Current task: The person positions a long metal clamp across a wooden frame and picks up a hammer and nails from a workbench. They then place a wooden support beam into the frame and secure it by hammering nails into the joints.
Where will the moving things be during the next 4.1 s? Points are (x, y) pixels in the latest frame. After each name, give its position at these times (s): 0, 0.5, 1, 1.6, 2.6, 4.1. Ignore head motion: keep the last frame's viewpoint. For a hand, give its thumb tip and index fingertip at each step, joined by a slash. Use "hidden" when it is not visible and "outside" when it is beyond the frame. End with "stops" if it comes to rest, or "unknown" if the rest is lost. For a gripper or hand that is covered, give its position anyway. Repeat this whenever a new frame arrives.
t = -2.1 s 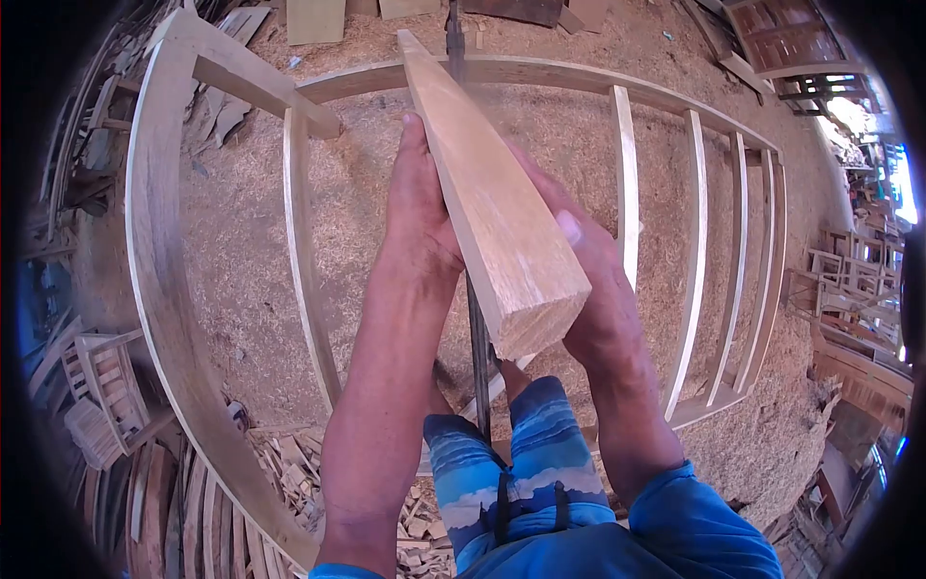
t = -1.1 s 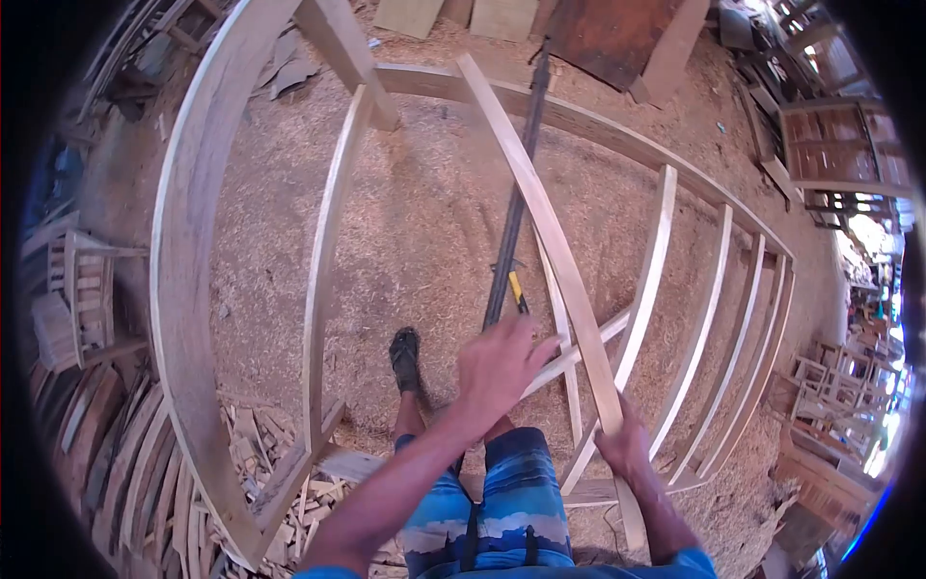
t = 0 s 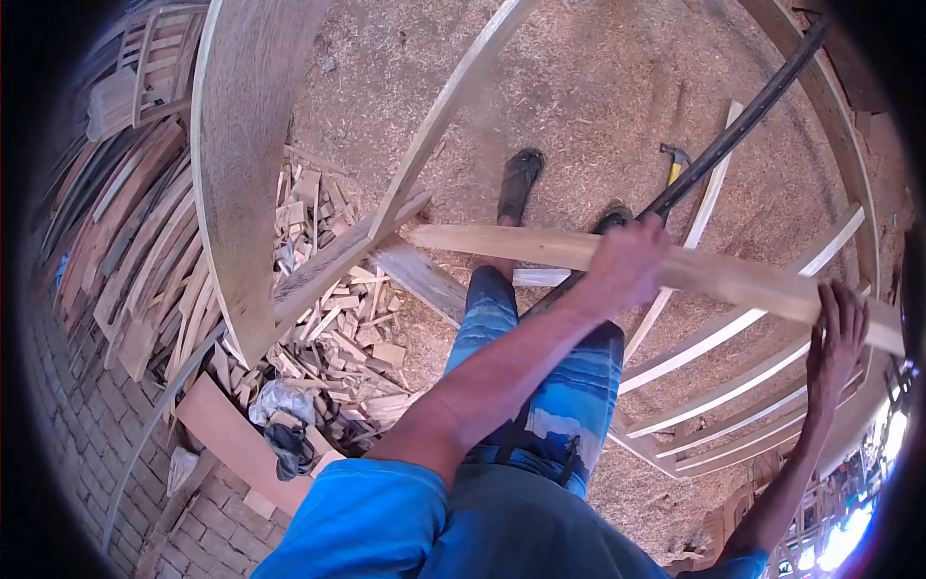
wooden support beam: (673, 268) (602, 182) (604, 68) (561, 2) (573, 3) (603, 33)
left hand: (647, 275)/(650, 248) (559, 208)/(550, 181) (538, 133)/(522, 112) (506, 50)/(472, 53) outside outside
right hand: (828, 317)/(829, 283) (745, 175)/(724, 137) (649, 27)/(691, 34) outside outside (721, 207)/(687, 160)

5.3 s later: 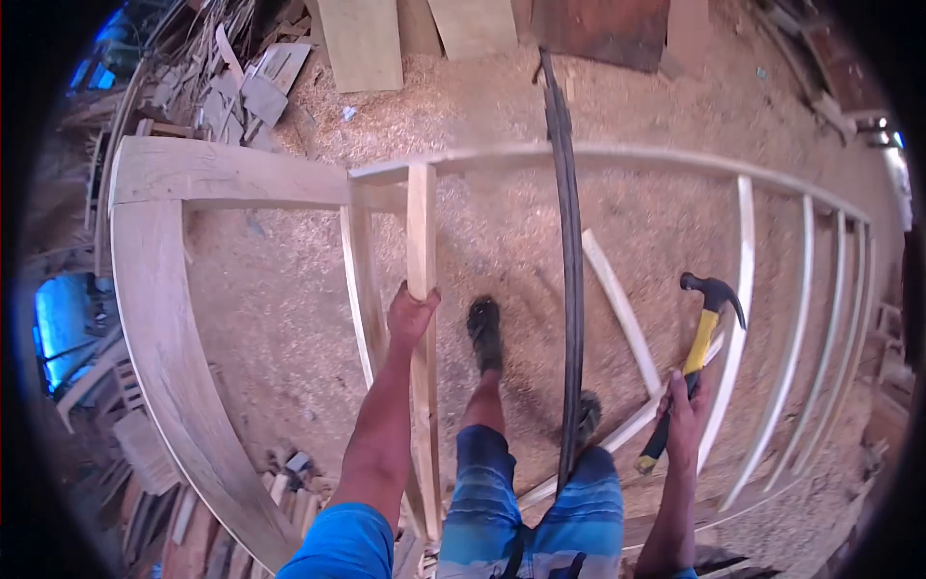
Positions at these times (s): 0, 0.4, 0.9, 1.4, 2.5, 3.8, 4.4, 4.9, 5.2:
wooden support beam: (424, 355) (386, 270) (369, 264) (372, 259) (357, 264) (322, 228) stops
yellow and black claw hammer: (693, 362) (462, 246) (449, 235) (439, 241) (476, 241) (430, 224) (463, 223) (452, 245) (467, 225)
left hand: (439, 291)/(422, 283) (431, 295)/(417, 294) (422, 293)/(409, 291) (422, 290)/(403, 290) (416, 291)/(392, 289) (338, 236)/(349, 252) stops
right hand: (677, 375)/(678, 374) (452, 237)/(452, 254) (444, 218)/(443, 236) (431, 232)/(432, 249) (468, 225)/(462, 240) (428, 217)/(426, 235) (476, 212)/(463, 227) (441, 240)/(429, 254) (484, 212)/(467, 226)

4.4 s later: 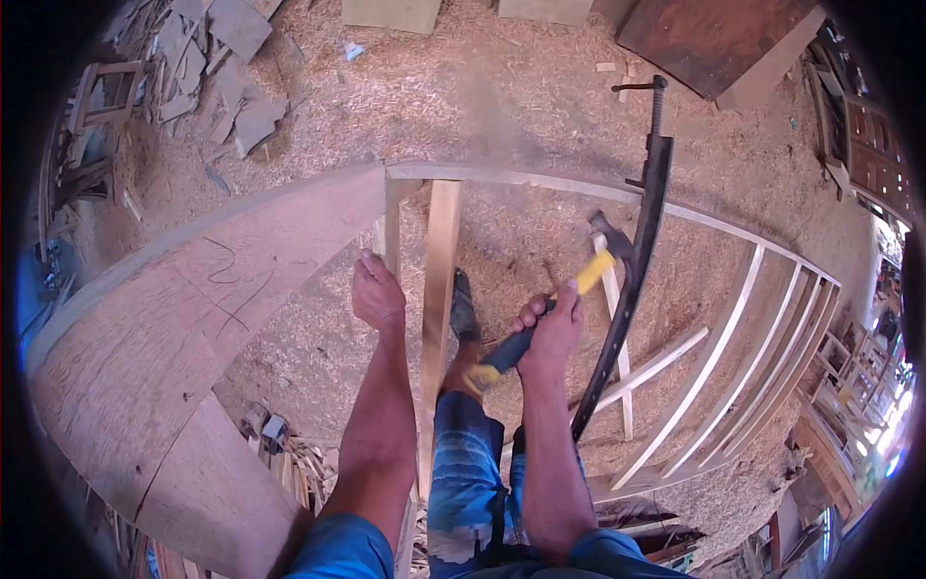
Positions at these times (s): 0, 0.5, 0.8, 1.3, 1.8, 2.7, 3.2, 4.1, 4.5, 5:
yellow and black claw hammer: (561, 297) (527, 297) (569, 305) (579, 313) (593, 319) (556, 316) (567, 300) (515, 302) (468, 292) (473, 295)
right hand: (573, 283)/(554, 295) (511, 284)/(495, 298) (584, 289)/(563, 300) (591, 292)/(567, 299) (612, 303)/(587, 301) (566, 307)/(544, 316) (573, 291)/(550, 304) (513, 290)/(505, 306) (465, 282)/(459, 298) (470, 286)/(460, 304)

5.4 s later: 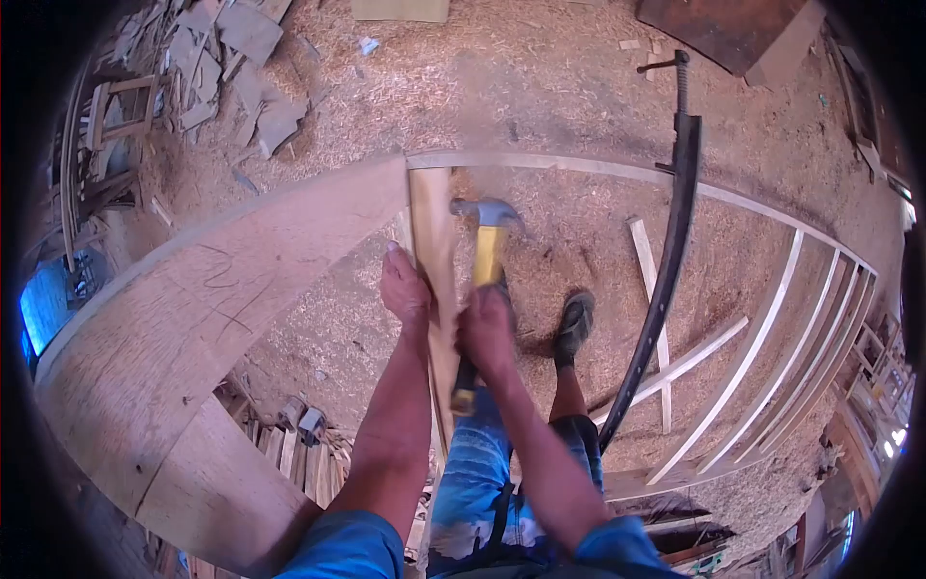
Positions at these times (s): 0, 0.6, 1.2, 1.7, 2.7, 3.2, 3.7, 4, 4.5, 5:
wooden support beam: (444, 318) (444, 318) (444, 318) (444, 318) (438, 334) (443, 351) (440, 349) (441, 355) (437, 363) (439, 384)
yellow and black claw hammer: (482, 289) (512, 276) (575, 303) (585, 320) (479, 370) (482, 367) (467, 305) (539, 292) (498, 286) (513, 266)
left hand: (392, 248)/(405, 255) (393, 248)/(403, 252) (390, 246)/(406, 261) (387, 248)/(402, 252) (453, 390)/(422, 390) (460, 393)/(425, 398) stops
right hand: (503, 287)/(490, 300) (516, 267)/(507, 285) (569, 300)/(549, 306) (586, 316)/(560, 320) (494, 360)/(488, 372) (500, 355)/(491, 370) (455, 291)/(456, 306) (524, 309)/(539, 311) (493, 297)/(511, 291) (509, 284)/(527, 277)

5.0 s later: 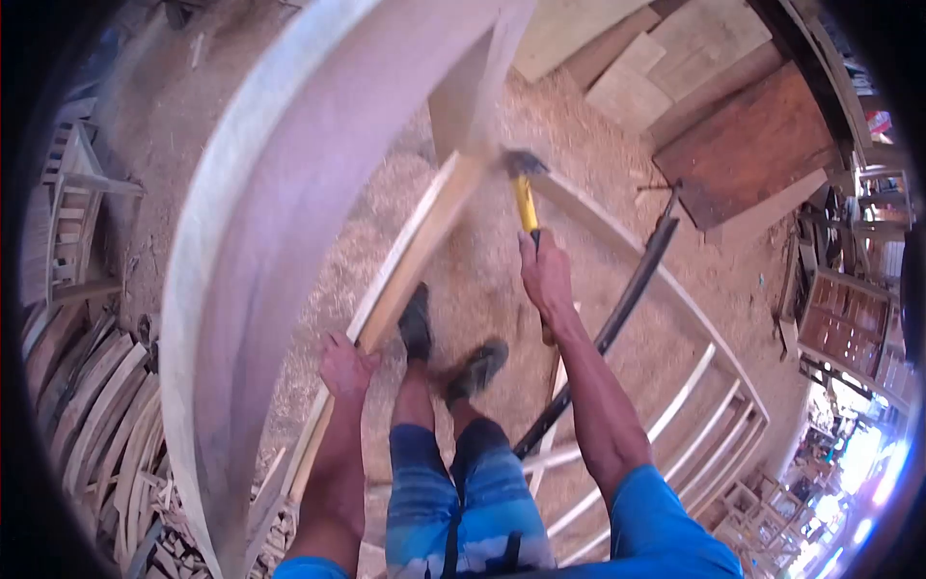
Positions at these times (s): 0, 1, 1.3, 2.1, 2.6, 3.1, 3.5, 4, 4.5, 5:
wooden support beam: (376, 330) (387, 307) (389, 306) (387, 316) (386, 321) (384, 325) (385, 324) (378, 326) (338, 398) (372, 341)
yellow and black claw hammer: (531, 232) (651, 230) (532, 228) (545, 229) (510, 228) (515, 224) (531, 222) (563, 223) (523, 228) (525, 293)
left hand: (376, 355)/(340, 341) (384, 338)/(350, 329) (385, 336)/(348, 328) (385, 343)/(350, 333) (378, 344)/(345, 333) (378, 340)/(345, 331) (379, 343)/(346, 332) (383, 343)/(352, 328) (380, 352)/(344, 330) (384, 354)/(352, 320)
right hand: (522, 242)/(533, 248) (610, 225)/(601, 226) (526, 231)/(536, 236) (530, 239)/(539, 244) (505, 239)/(520, 238) (508, 232)/(522, 236) (515, 227)/(528, 226) (537, 228)/(553, 223) (517, 237)/(524, 243) (517, 284)/(522, 283)

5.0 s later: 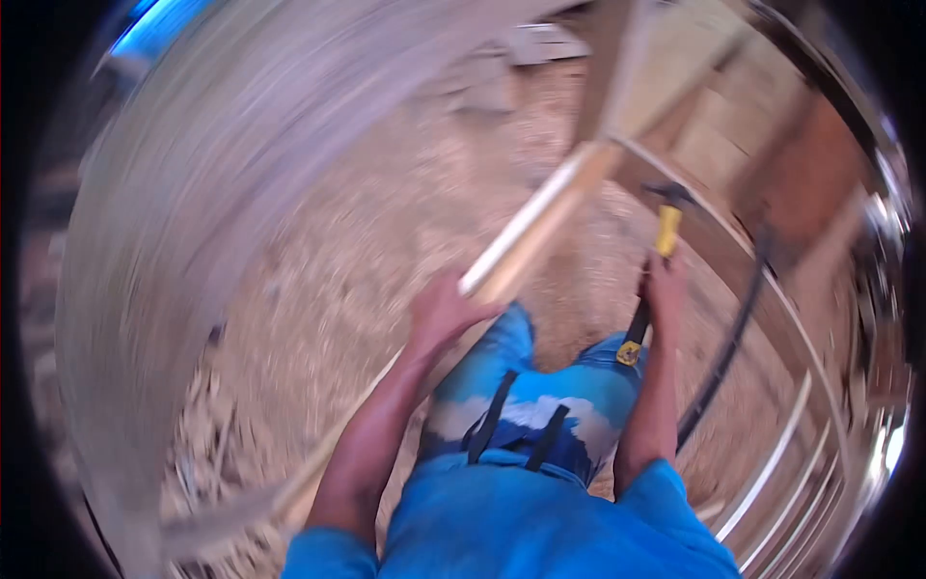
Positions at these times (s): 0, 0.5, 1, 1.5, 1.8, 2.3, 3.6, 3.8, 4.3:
wooden support beam: (489, 297) (507, 285) (515, 279) (518, 272) (517, 273) (513, 272) (511, 272) (508, 275) (503, 279)
yellow and black claw hammer: (660, 261) (723, 249) (690, 261) (616, 238) (678, 282) (601, 234) (639, 250) (614, 241) (640, 193)
right hand: (653, 249)/(655, 252) (733, 236)/(722, 232) (697, 249)/(688, 245) (626, 224)/(622, 231) (687, 271)/(677, 265) (633, 227)/(619, 231) (639, 227)/(628, 229) (616, 218)/(611, 226) (636, 193)/(646, 195)

